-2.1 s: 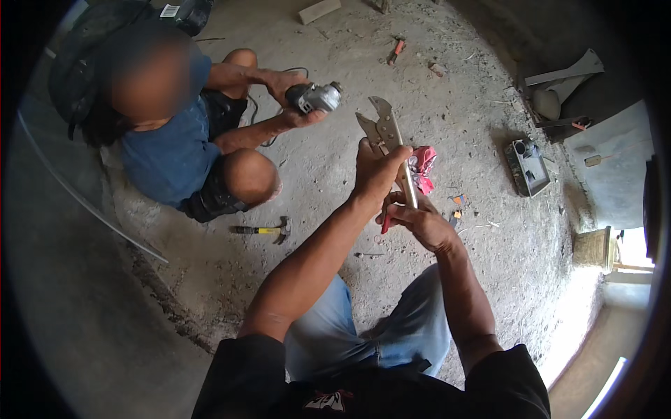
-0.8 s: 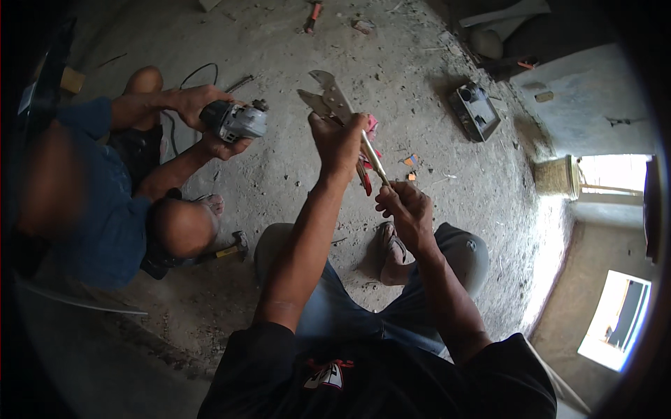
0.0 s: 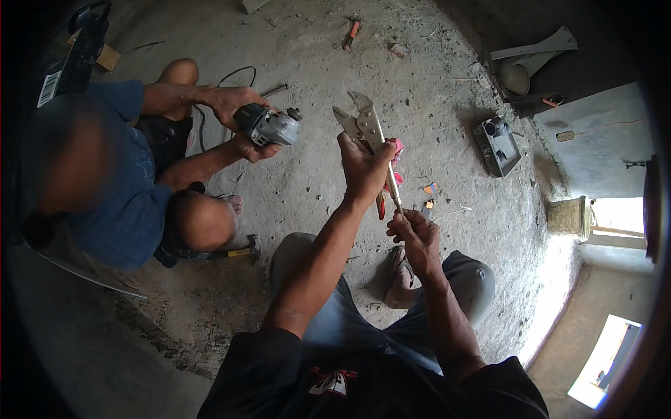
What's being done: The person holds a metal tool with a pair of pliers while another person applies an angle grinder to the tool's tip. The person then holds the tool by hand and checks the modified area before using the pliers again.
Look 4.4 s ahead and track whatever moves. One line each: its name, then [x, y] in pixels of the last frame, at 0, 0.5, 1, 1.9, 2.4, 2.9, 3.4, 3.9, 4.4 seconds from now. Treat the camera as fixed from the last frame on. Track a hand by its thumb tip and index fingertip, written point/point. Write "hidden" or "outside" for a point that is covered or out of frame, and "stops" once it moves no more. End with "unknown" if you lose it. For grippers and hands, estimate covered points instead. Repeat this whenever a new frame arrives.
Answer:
silver locking pliers: [377, 150] [368, 150] [361, 153] [360, 153] [355, 151] [357, 150] stops
left hand: [394, 142]/[366, 136] [381, 140]/[357, 133] [369, 139]/[362, 138] stops
right hand: [398, 215]/[394, 216] [400, 214]/[399, 213] [394, 214]/[399, 208] [393, 213]/[394, 213] [389, 213]/[391, 213] [388, 210]/[385, 214] [396, 201]/[392, 213] stops

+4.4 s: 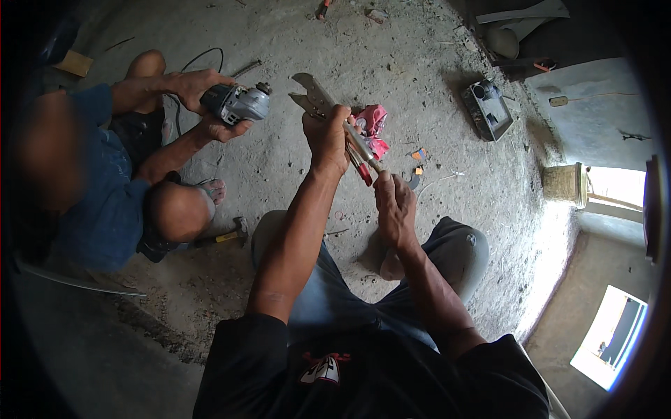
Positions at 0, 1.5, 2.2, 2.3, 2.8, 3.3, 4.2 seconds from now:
silver locking pliers: [338, 120] [333, 110] [329, 104] [329, 101] [319, 95] [307, 97] [304, 96]
left hand: [346, 106]/[340, 109] [338, 96]/[322, 101] [336, 91]/[320, 98] [325, 83]/[316, 97] [331, 84]/[313, 94] [321, 86]/[301, 86] [308, 84]/[297, 82]
right hand: [384, 172]/[380, 186] [388, 141]/[387, 165] [360, 138]/[359, 135] [363, 125]/[361, 121] [353, 115]/[356, 110] [343, 121]/[344, 114] [344, 127]/[360, 129]

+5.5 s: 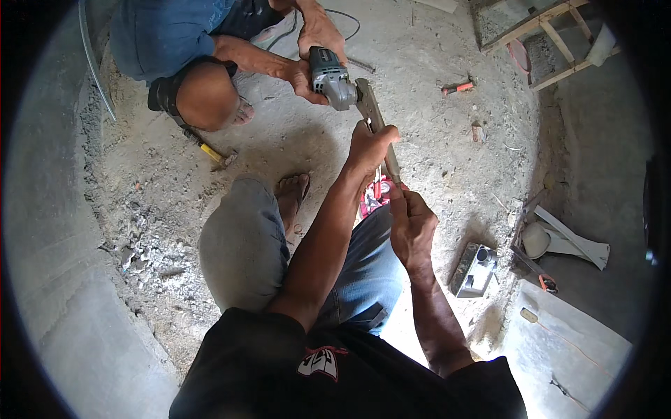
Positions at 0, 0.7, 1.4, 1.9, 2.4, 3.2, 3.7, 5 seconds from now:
silver locking pliers: [382, 132] [378, 134] [370, 137] [365, 135] [369, 140] [372, 137] [360, 140] [344, 140]
left hand: [395, 132]/[384, 130] [391, 133]/[384, 132] [387, 141]/[374, 125] [378, 142]/[369, 129] [383, 146]/[376, 151] [385, 152]/[372, 147] [374, 152]/[368, 143] [364, 156]/[355, 139]
right hand: [397, 192]/[397, 200] [383, 192]/[388, 194] [377, 191]/[377, 203] [357, 194]/[358, 177] [358, 201]/[357, 174] [358, 192]/[356, 179] [351, 187]/[356, 167] [347, 178]/[355, 157]

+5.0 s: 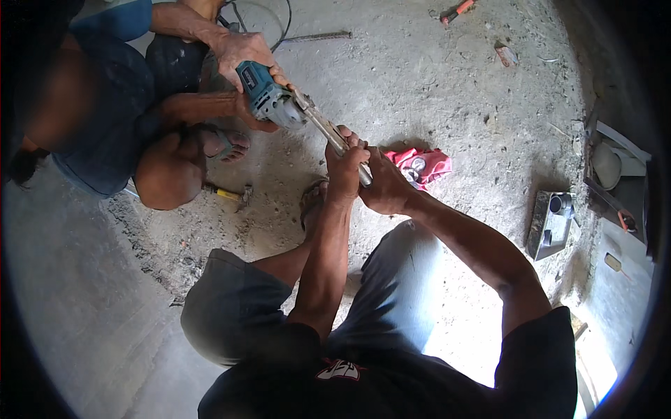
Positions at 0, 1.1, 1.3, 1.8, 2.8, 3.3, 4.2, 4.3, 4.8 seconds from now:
silver locking pliers: [335, 139] [370, 132] [373, 133] [363, 118] [387, 132] [391, 140] stops
left hand: [364, 150]/[347, 134] [384, 141]/[367, 122] [392, 138]/[377, 118] [380, 121]/[365, 103] [389, 131]/[385, 139] [389, 138]/[387, 148] [382, 137]/[386, 147] [381, 137]/[387, 148] [385, 139]/[387, 140]
right hand: [358, 180]/[360, 151] [392, 188]/[386, 155] [401, 189]/[398, 162] [396, 177]/[395, 169] [377, 191]/[371, 163] [381, 194]/[373, 168] [380, 194]/[371, 174] stops

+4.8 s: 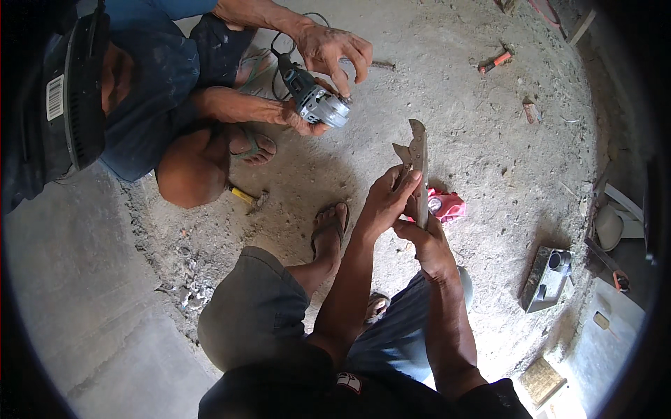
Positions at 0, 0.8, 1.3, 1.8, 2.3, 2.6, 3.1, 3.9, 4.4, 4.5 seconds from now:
silver locking pliers: [417, 173] [402, 156] [392, 138] [385, 136] [385, 138] [380, 141] [380, 143] [373, 155] [362, 157] [360, 156]
left hand: [415, 173]/[414, 175] [417, 163]/[409, 152] [408, 138]/[399, 129] [401, 135]/[397, 129] [401, 141]/[400, 140] [398, 146]/[396, 147] [398, 150]/[395, 148] [388, 155]/[384, 143] [377, 163]/[371, 143] [375, 163]/[369, 143]
right hand: [401, 226]/[395, 204] [407, 217]/[409, 197] [407, 192]/[405, 175] [399, 188]/[398, 173] [401, 193]/[401, 177] [399, 197]/[399, 180] [397, 197]/[397, 181] [384, 201]/[394, 163] [371, 203]/[391, 166] [369, 204]/[389, 169]

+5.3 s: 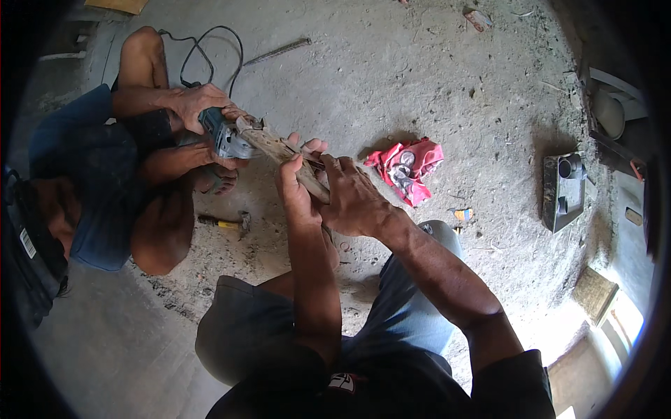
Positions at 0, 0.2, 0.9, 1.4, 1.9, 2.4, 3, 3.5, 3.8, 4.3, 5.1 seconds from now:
left hand: [292, 157]/[294, 137] [295, 154]/[296, 138] [310, 157]/[305, 147] [311, 160]/[306, 151] [313, 147]/[313, 148] [317, 153]/[311, 149] [315, 156]/[308, 149] [318, 151]/[308, 146] [317, 148]/[308, 142] [315, 147]/[302, 139] [320, 158]/[302, 144]
right hand: [319, 204]/[326, 157] [318, 208]/[323, 157] [320, 206]/[329, 164] [324, 205]/[332, 171] [325, 205]/[333, 165] [330, 209]/[338, 167] [333, 201]/[330, 162] [341, 192]/[331, 156] [340, 187]/[330, 153] [342, 180]/[328, 147] [347, 181]/[332, 149]

